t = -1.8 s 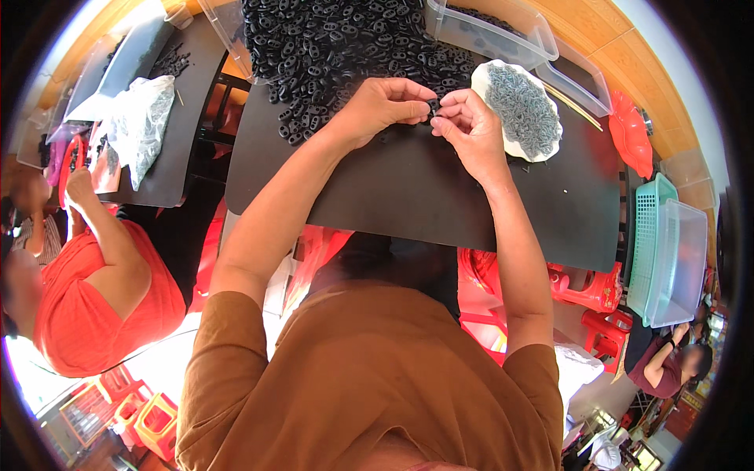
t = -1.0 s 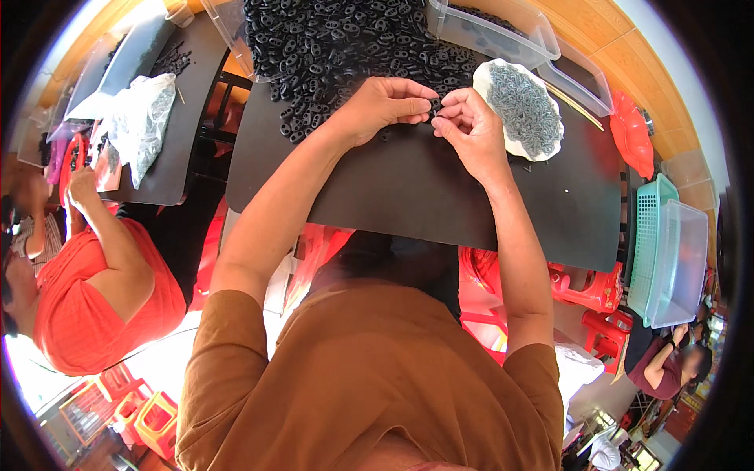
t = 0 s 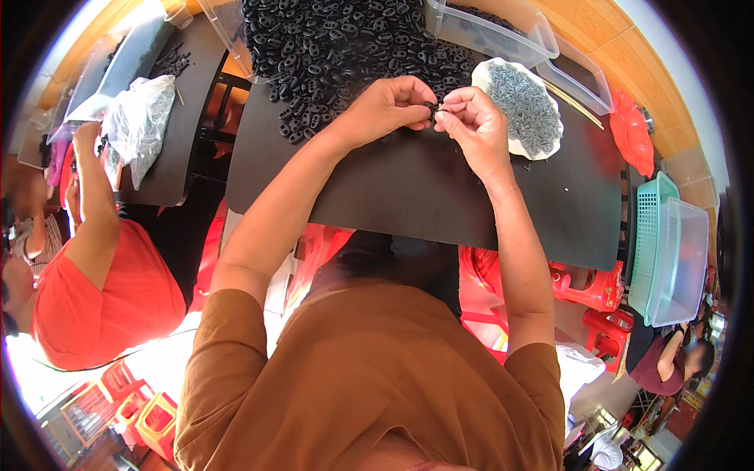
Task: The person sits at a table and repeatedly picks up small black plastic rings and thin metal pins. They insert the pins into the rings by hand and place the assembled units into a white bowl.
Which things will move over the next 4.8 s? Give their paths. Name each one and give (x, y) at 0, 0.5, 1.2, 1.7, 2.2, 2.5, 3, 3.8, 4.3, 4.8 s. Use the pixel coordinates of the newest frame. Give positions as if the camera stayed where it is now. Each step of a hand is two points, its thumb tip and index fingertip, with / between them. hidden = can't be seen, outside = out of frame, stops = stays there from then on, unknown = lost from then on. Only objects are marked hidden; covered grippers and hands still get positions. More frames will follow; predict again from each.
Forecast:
black plastic buckle: (432, 111) (437, 104) (438, 104) (438, 107) (426, 128) (428, 128) (429, 127) (430, 130) (428, 132) (426, 139)
left hand: (428, 112)/(435, 105) (432, 105)/(434, 97) (430, 104)/(436, 96) (431, 111)/(434, 102) (417, 130)/(420, 123) (420, 128)/(425, 120) (421, 128)/(423, 122) (420, 131)/(422, 126) (419, 133)/(421, 129) (417, 139)/(417, 135)
right hand: (439, 114)/(445, 104) (442, 114)/(445, 106) (436, 119)/(445, 104) (434, 119)/(444, 104) (426, 135)/(434, 124) (431, 136)/(438, 127) (434, 136)/(438, 128) (436, 138)/(437, 122) (434, 140)/(438, 132) (431, 145)/(437, 140)

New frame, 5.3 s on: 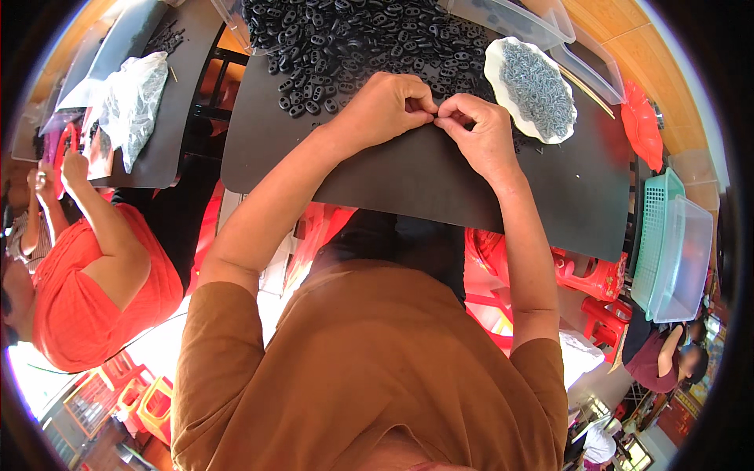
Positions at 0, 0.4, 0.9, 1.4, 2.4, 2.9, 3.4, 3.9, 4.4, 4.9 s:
thin metal pin: hidden hidden hidden hidden hidden (539, 151) (544, 151) (548, 151) stops
left hand: (426, 114)/(429, 110) (427, 116)/(429, 112) (429, 116)/(430, 108) (428, 117)/(430, 110) (430, 111)/(434, 106) (462, 155)/(464, 149) (412, 96)/(415, 89) (434, 95)/(438, 82) (468, 126)/(471, 117) (462, 114)/(464, 106)
right hand: (441, 119)/(446, 115) (443, 117)/(445, 116) (443, 117)/(446, 117) (443, 120)/(445, 118) (539, 67)/(537, 54) (558, 149)/(559, 142) (540, 155)/(543, 152) (552, 158)/(556, 158) stops

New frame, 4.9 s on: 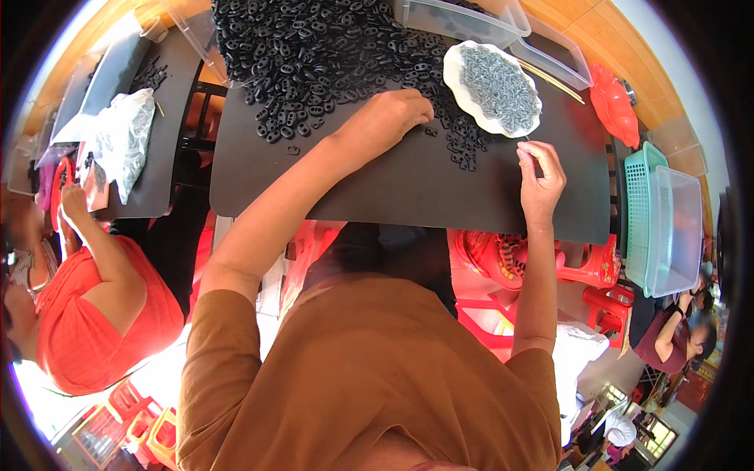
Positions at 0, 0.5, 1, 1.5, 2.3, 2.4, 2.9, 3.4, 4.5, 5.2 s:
small black plastic ring: hidden (407, 91) (410, 92) (411, 95) (413, 102) (413, 98) (413, 97) (413, 96) (392, 121) (405, 110)
thin metal pin: (520, 146) (422, 93) (414, 92) (414, 96) (414, 103) (414, 98) (416, 94) hidden hidden hidden
left hand: (425, 121)/(426, 113) (401, 92)/(402, 85) (406, 97)/(409, 88) (406, 98)/(406, 90) (407, 108)/(407, 104) (407, 103)/(408, 99) (405, 98)/(405, 92) (408, 99)/(407, 94) (362, 134)/(364, 120) (321, 88)/(324, 80)
right hand: (523, 149)/(523, 144) (426, 87)/(426, 82) (418, 92)/(417, 87) (417, 97)/(416, 92) (416, 106)/(416, 100) (417, 102)/(416, 95) (419, 95)/(419, 90) (415, 93)/(419, 94) (396, 125)/(396, 118) (407, 113)/(407, 109)

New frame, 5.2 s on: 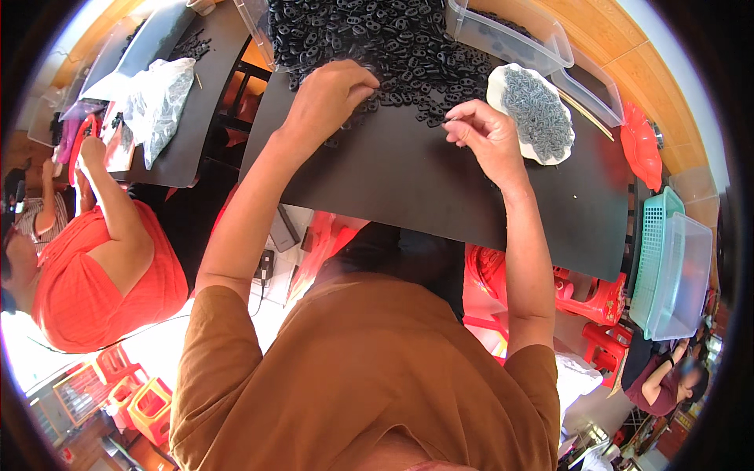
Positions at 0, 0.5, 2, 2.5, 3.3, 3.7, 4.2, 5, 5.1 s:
small black plastic ring: (447, 122) (440, 129) (433, 122) (429, 124) (429, 126) (431, 132) (437, 140) stops
black oval plastic piece: hidden hidden (431, 109) (430, 115) (431, 119) (431, 129) (436, 138) stops
left hand: (368, 87)/(371, 80) (394, 104)/(396, 93) (422, 110)/(425, 100) (421, 118)/(424, 108) (420, 121)/(425, 112) (423, 130)/(428, 124) (430, 139)/(435, 132) stops
right hand: (449, 125)/(449, 121) (441, 135)/(443, 129) (435, 128)/(441, 110) (431, 130)/(437, 111) (430, 132)/(436, 112) (431, 138)/(436, 122) (438, 145)/(446, 137) stops

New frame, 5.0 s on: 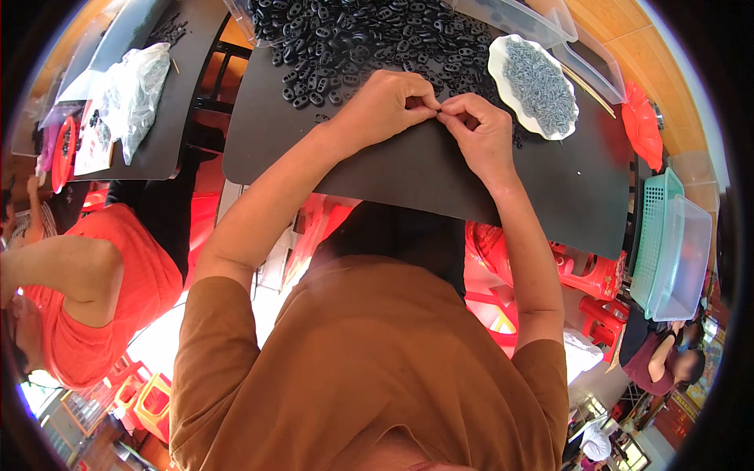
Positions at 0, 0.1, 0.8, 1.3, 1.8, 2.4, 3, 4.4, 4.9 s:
left hand: (429, 111)/(431, 107) (430, 110)/(431, 107) (431, 113)/(432, 108) (430, 112)/(431, 109) (423, 90)/(427, 87) (405, 117)/(408, 103) (442, 117)/(442, 111) stops
right hand: (441, 115)/(444, 110) (441, 115)/(444, 110) (442, 116)/(447, 113) (442, 116)/(447, 115) (460, 102)/(456, 88) (522, 15)/(519, 1) (579, 134)/(581, 130) (547, 131)/(546, 123) (547, 110)/(550, 108)

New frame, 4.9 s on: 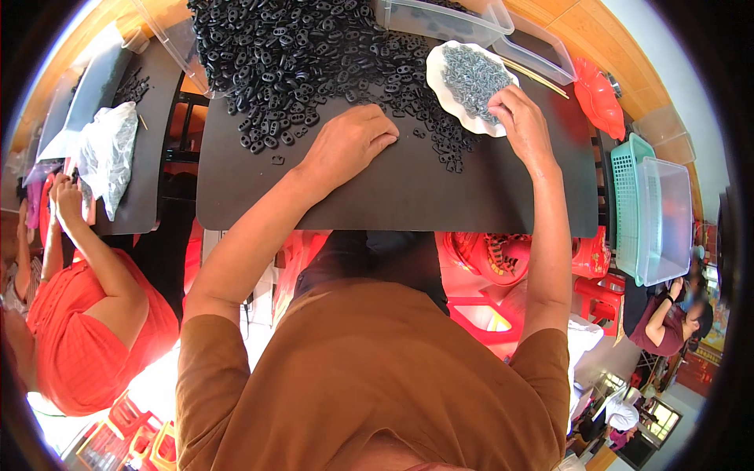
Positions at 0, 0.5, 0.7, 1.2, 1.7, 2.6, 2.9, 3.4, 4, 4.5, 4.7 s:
small black plastic ring: hidden (396, 120) (392, 116) (390, 113) (390, 113) (392, 111) (390, 116) (388, 126) stops
thin metal pin: hidden (487, 104) (420, 120) (394, 115) (395, 113) hidden hidden hidden hidden hidden hidden
left hand: (391, 138)/(390, 132) (390, 116)/(393, 117) (386, 119)/(390, 115) (385, 116)/(386, 107) (385, 116)/(384, 108) (384, 119)/(384, 108) (382, 122)/(383, 111) (378, 129)/(381, 120) (304, 120)/(306, 107) (351, 112)/(353, 105) (369, 118)/(369, 112)
right hand: (492, 108)/(496, 105) (488, 102)/(489, 99) (431, 112)/(433, 107) (400, 112)/(403, 108) (400, 113)/(404, 108) (394, 119)/(397, 112) (393, 122)/(396, 120) (391, 130)/(390, 119) (390, 132)/(382, 122) (381, 131)/(382, 124) (385, 126)/(385, 120)

